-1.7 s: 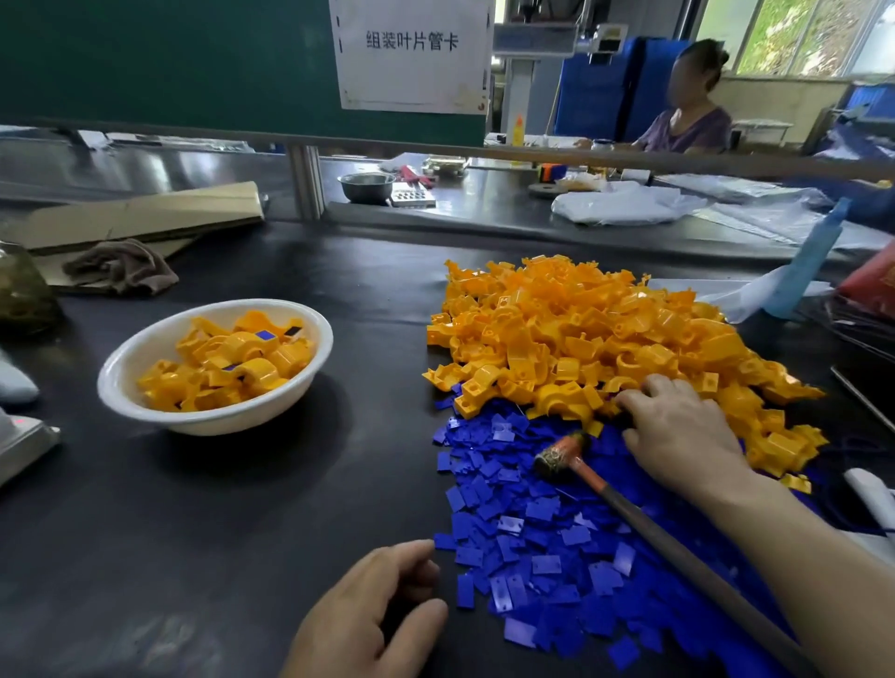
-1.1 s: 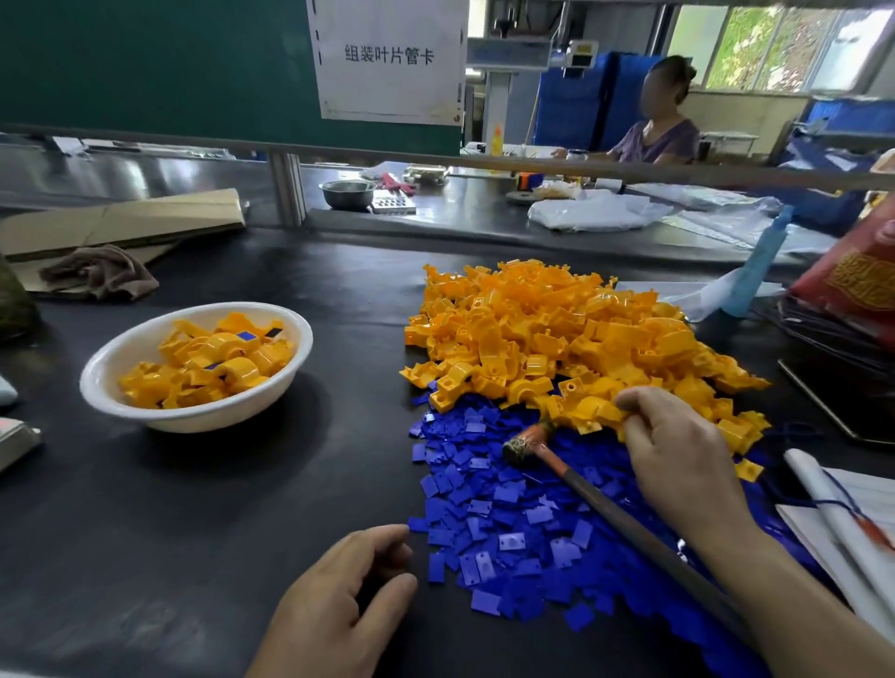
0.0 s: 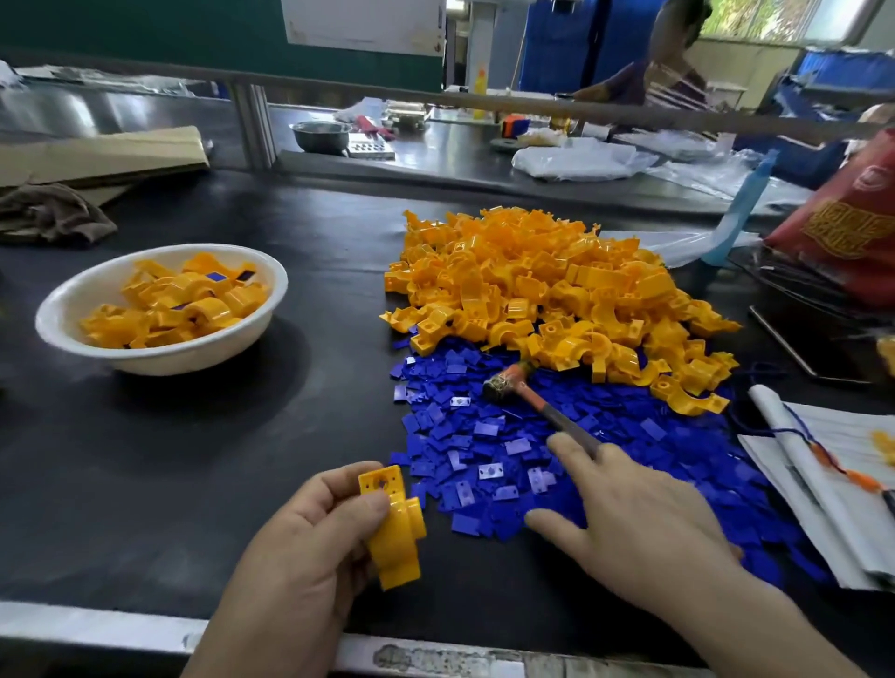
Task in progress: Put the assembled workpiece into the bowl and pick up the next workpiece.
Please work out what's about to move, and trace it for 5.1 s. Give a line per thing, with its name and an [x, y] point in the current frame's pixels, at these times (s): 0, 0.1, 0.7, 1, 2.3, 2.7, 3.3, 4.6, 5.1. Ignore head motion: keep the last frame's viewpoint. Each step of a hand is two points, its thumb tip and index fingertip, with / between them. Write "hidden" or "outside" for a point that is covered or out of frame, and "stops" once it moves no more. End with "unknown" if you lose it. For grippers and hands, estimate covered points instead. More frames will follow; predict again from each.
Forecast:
small hammer with orange and gray handle: [585, 440] [585, 440] [585, 440] [585, 440] [585, 440] [585, 440] [587, 437] [385, 484] [509, 452]
yellow plastic pipe clamp: [393, 526] [398, 523] [414, 536] [450, 523] [460, 549] [443, 556] [341, 488] [352, 485] [347, 475]
small blue plastic plate: hidden hidden hidden hidden [460, 503] [454, 514] [367, 470] [373, 468] [370, 458]
left hand: [384, 513]/[393, 475] [395, 522]/[393, 469] [416, 539]/[407, 487] [456, 535]/[443, 468] [460, 515]/[459, 492] [450, 519]/[445, 503] [366, 520]/[325, 469] [364, 513]/[338, 487] [366, 492]/[343, 476]
right hand: [518, 499]/[544, 415] [513, 493]/[524, 429] [538, 447]/[537, 466] [514, 469]/[504, 508] [466, 503]/[453, 486] [463, 507]/[441, 498] [603, 455]/[602, 445] [495, 536]/[469, 458] [549, 508]/[535, 441]

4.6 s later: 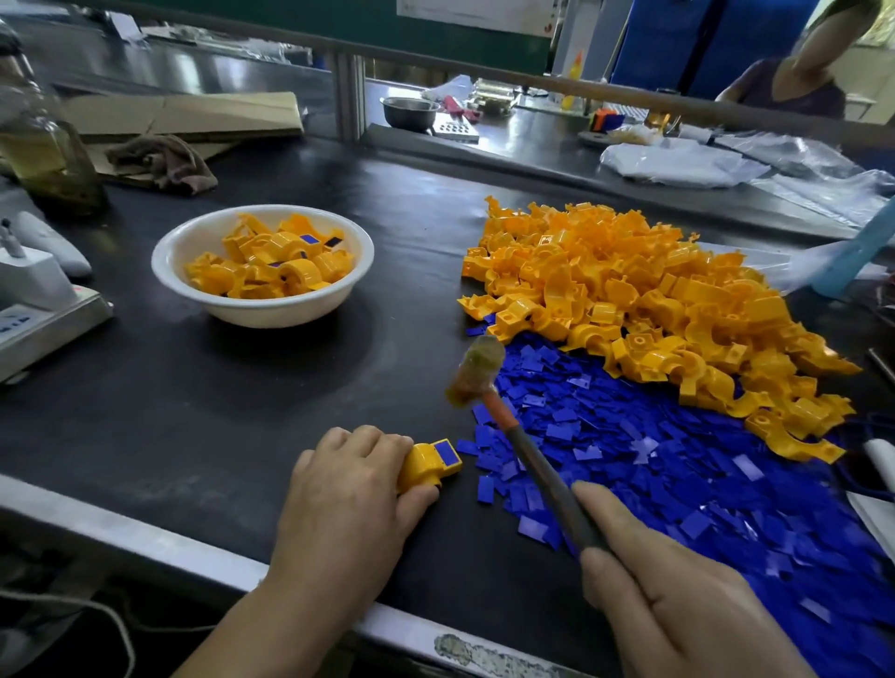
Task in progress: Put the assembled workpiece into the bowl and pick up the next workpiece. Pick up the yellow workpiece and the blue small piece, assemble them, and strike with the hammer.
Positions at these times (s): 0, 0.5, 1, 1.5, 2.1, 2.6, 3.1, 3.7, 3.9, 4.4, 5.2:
small hammer with orange and gray handle: [551, 486] [649, 471] [731, 457] stops
yellow plastic pipe clamp: [424, 466] [422, 455] [312, 230] hidden hidden hidden hidden hidden hidden hidden hidden
small blue plastic plate: [446, 453] [447, 442] [319, 230] hidden hidden hidden hidden hidden hidden hidden hidden
yellow plastic pipe clamp: [797, 443] [797, 443] [797, 443] [762, 417] [577, 528] [434, 499] [478, 514] [480, 517] [484, 519] [482, 519] [533, 547]
left hand: [432, 496]/[408, 465] [439, 476]/[415, 455] [331, 254]/[342, 266] [446, 482]/[459, 448] [572, 511]/[575, 507] [444, 487]/[438, 447] [494, 532]/[474, 480] [490, 539]/[481, 487] [492, 547]/[485, 485] [477, 537]/[482, 470] [550, 534]/[536, 496]
right hand: [600, 555]/[575, 465] [637, 532]/[630, 458] [679, 467]/[688, 421] [760, 429]/[758, 391] [593, 500]/[526, 506] [578, 502]/[609, 432] [603, 463]/[596, 444] [623, 467]/[607, 446] [624, 462]/[600, 448] [628, 472]/[620, 472] [562, 516]/[557, 517]

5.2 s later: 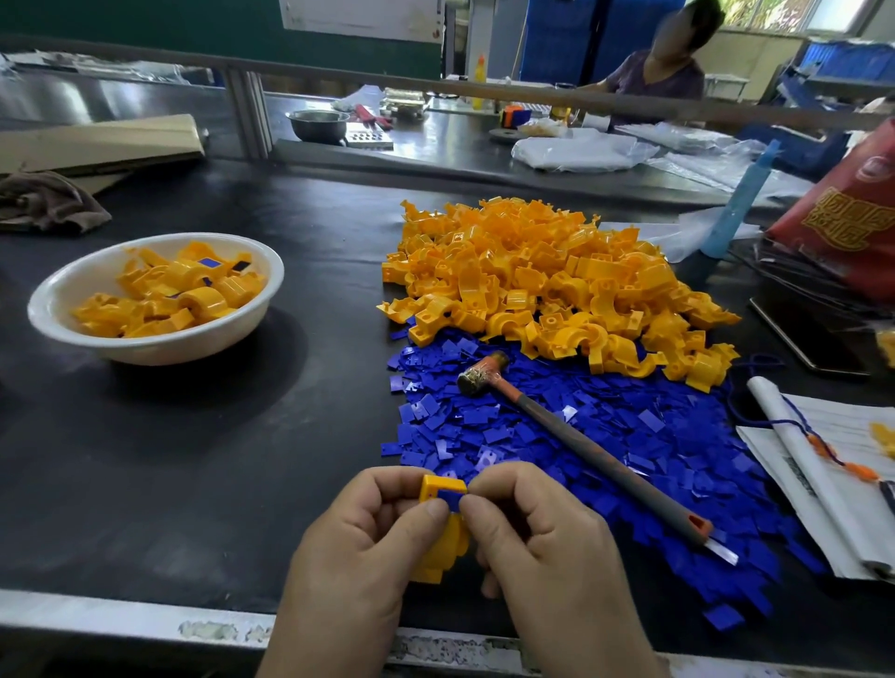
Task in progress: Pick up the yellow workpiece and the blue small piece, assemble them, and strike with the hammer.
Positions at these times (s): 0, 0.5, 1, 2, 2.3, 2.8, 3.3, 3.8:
small hammer with orange and gray handle: [571, 438] [571, 438] [571, 438] [567, 419] [476, 439] [452, 492] [408, 498] [529, 446]
yellow plastic pipe clamp: [442, 531] [440, 555] [438, 565] [326, 486] [342, 480] [342, 479] [340, 481] [362, 469]
small blue plastic plate: [452, 499] [446, 508] [439, 513] [341, 464] [359, 462] [359, 462] [359, 467] [370, 460]
left hand: [456, 515]/[446, 482] [442, 527]/[451, 492] [430, 535]/[439, 500] [357, 496]/[321, 451] [366, 483]/[344, 446] [365, 481]/[341, 445] [367, 477]/[343, 442] [358, 512]/[355, 461]
right hand: [464, 496]/[462, 498] [451, 510]/[432, 484] [440, 521]/[427, 499] [583, 448]/[579, 432] [521, 490]/[504, 451] [500, 636]/[471, 523] [462, 530]/[449, 439] [578, 543]/[556, 466]

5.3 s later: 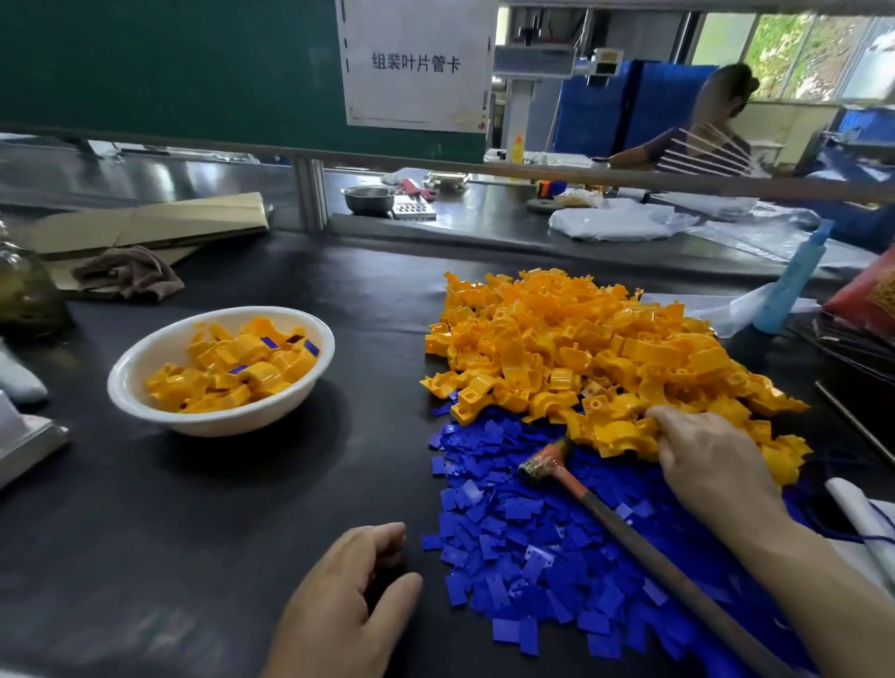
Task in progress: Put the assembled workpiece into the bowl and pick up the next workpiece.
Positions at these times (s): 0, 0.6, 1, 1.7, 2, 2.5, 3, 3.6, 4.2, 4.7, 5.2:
small hammer with orange and gray handle: [632, 541] [632, 541] [632, 541] [632, 541] [632, 541] [632, 541] [632, 541] [632, 541] [632, 541] [632, 541] [642, 560]
yellow plastic pipe clamp: [632, 438] [507, 641] outside [445, 650] [461, 650] [468, 657] [474, 656] outside outside outside [389, 621]
small blue plastic plate: hidden hidden hidden hidden hidden hidden [565, 616] [506, 643] [501, 652] [496, 671] [408, 604]
left hand: [423, 582]/[420, 532] [498, 590]/[546, 656] outside/[533, 635] [448, 628]/[452, 591] [480, 634]/[462, 581] [471, 648]/[469, 592] [483, 647]/[476, 578] [515, 670]/[501, 604] [482, 659]/[495, 627] outside/[491, 633] [401, 581]/[410, 577]

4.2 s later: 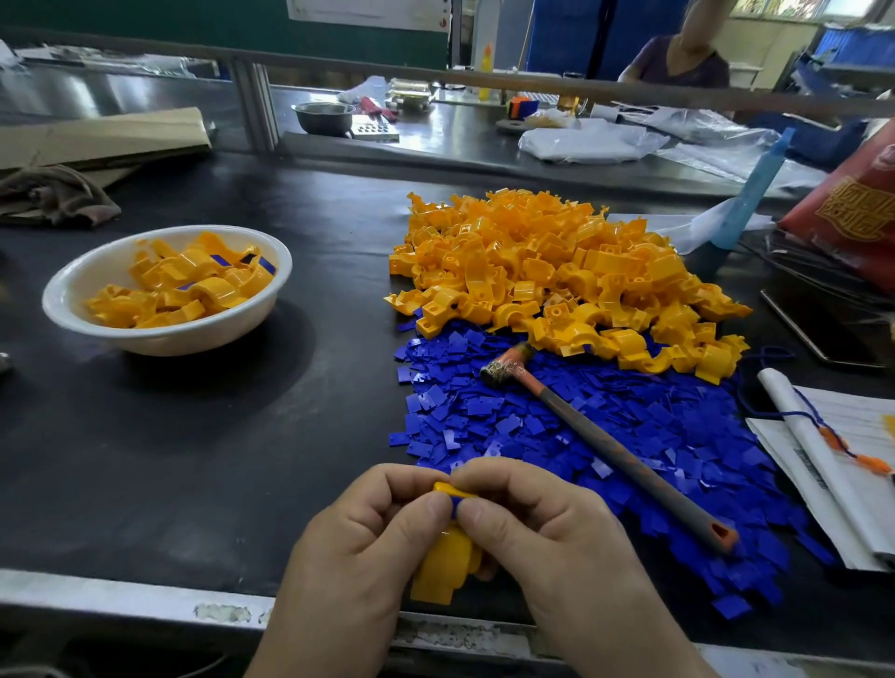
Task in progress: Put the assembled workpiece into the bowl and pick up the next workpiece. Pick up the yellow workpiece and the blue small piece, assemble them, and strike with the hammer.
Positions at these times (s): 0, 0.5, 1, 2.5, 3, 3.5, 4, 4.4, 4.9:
small hammer with orange and gray handle: [590, 432] [590, 432] [588, 434] [417, 475] [487, 443] [593, 408] [598, 419] stops
yellow plastic pipe clamp: [446, 548] [444, 565] [357, 497] [352, 467] [352, 466] [222, 279] hidden hidden hidden
small blue plastic plate: [457, 505] [452, 518] [374, 482] [368, 451] [368, 449] hidden hidden hidden hidden
yellow plastic pipe clamp: hidden hidden hidden hidden hidden hidden hidden [603, 313] [426, 477]
left hand: [439, 511]/[453, 488] [437, 527]/[450, 495] [366, 463]/[375, 459] [363, 498]/[336, 461] [362, 497]/[338, 462] [204, 257]/[240, 276] [356, 435]/[355, 409] [384, 485]/[383, 435] [431, 469]/[472, 478]
right hand: [451, 507]/[438, 485] [454, 528]/[440, 505] [580, 465]/[594, 422] [473, 523]/[462, 444] [513, 529]/[490, 462] [604, 439]/[606, 388] [575, 329]/[584, 285] [612, 306]/[605, 285] [454, 467]/[438, 437]

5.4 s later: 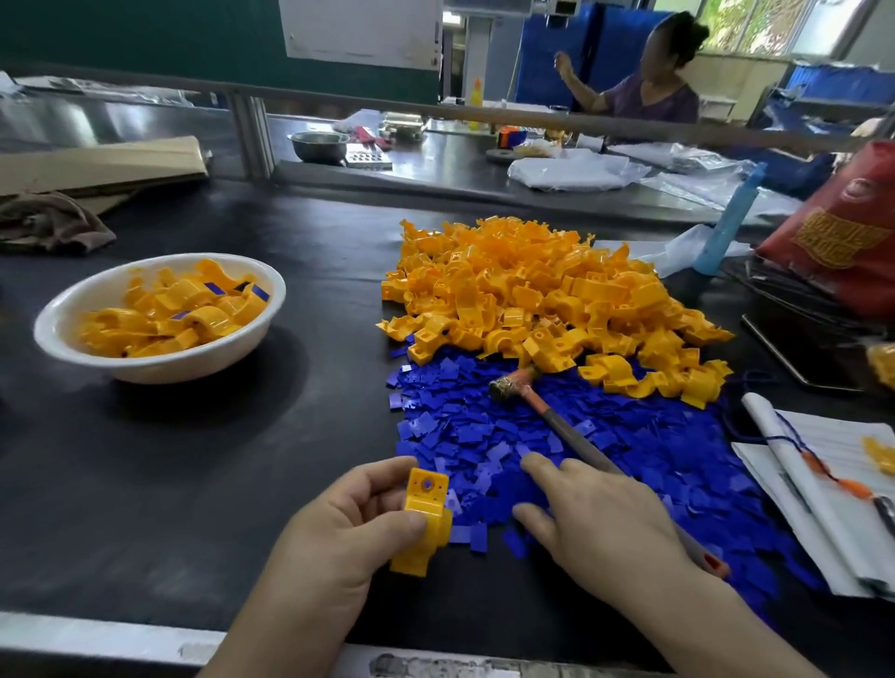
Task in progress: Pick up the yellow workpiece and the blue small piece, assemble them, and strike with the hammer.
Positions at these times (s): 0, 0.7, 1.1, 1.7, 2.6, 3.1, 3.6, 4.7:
yellow plastic pipe clamp: [424, 521] [447, 523] [442, 525] [461, 533] [471, 562] [463, 580] [350, 507] [347, 493]
small blue plastic plate: hidden hidden hidden hidden [478, 520] [469, 530] [360, 498] [367, 478]
left hand: [441, 553]/[425, 472] [453, 544]/[448, 476] [448, 536]/[443, 482] [461, 535]/[458, 482] [477, 537]/[478, 504] [463, 546]/[469, 518] [352, 484]/[357, 486] [358, 518]/[333, 488]
right hand: [505, 497]/[515, 446] [532, 460]/[536, 478] [539, 474]/[534, 482] [542, 461]/[536, 457] [480, 526]/[475, 489] [472, 530]/[463, 515] [595, 476]/[597, 434] unknown

